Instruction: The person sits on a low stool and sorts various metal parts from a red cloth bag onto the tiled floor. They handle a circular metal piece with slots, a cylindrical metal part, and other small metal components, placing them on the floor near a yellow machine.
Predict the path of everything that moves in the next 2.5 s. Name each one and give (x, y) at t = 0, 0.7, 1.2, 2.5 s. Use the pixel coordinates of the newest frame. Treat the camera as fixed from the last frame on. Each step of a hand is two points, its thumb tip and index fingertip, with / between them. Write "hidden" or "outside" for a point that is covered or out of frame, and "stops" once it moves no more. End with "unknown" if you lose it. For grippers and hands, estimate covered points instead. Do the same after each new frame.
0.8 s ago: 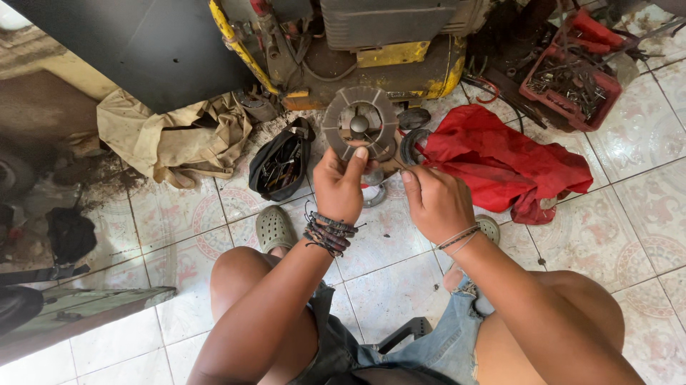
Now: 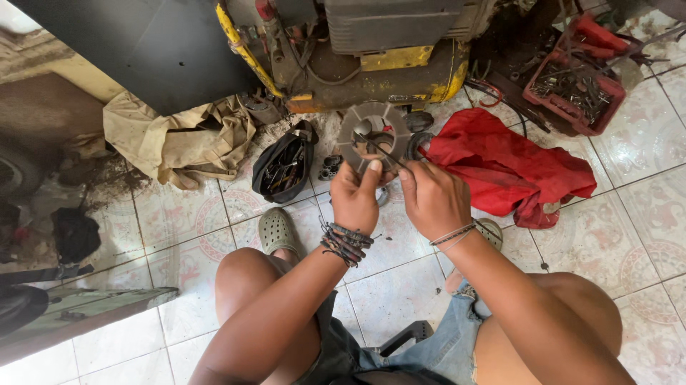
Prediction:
slotted circular metal ring: (373, 139) (382, 142) (371, 137) (358, 122)
thin metal file: (390, 157) (392, 162) (393, 165) (409, 145)
left hand: (372, 160)/(377, 155) (381, 168)/(384, 162) (373, 163)/(376, 157) (359, 148)/(362, 141)
right hand: (402, 172)/(403, 167) (400, 172)/(406, 176) (403, 169)/(405, 181) (429, 164)/(431, 185)

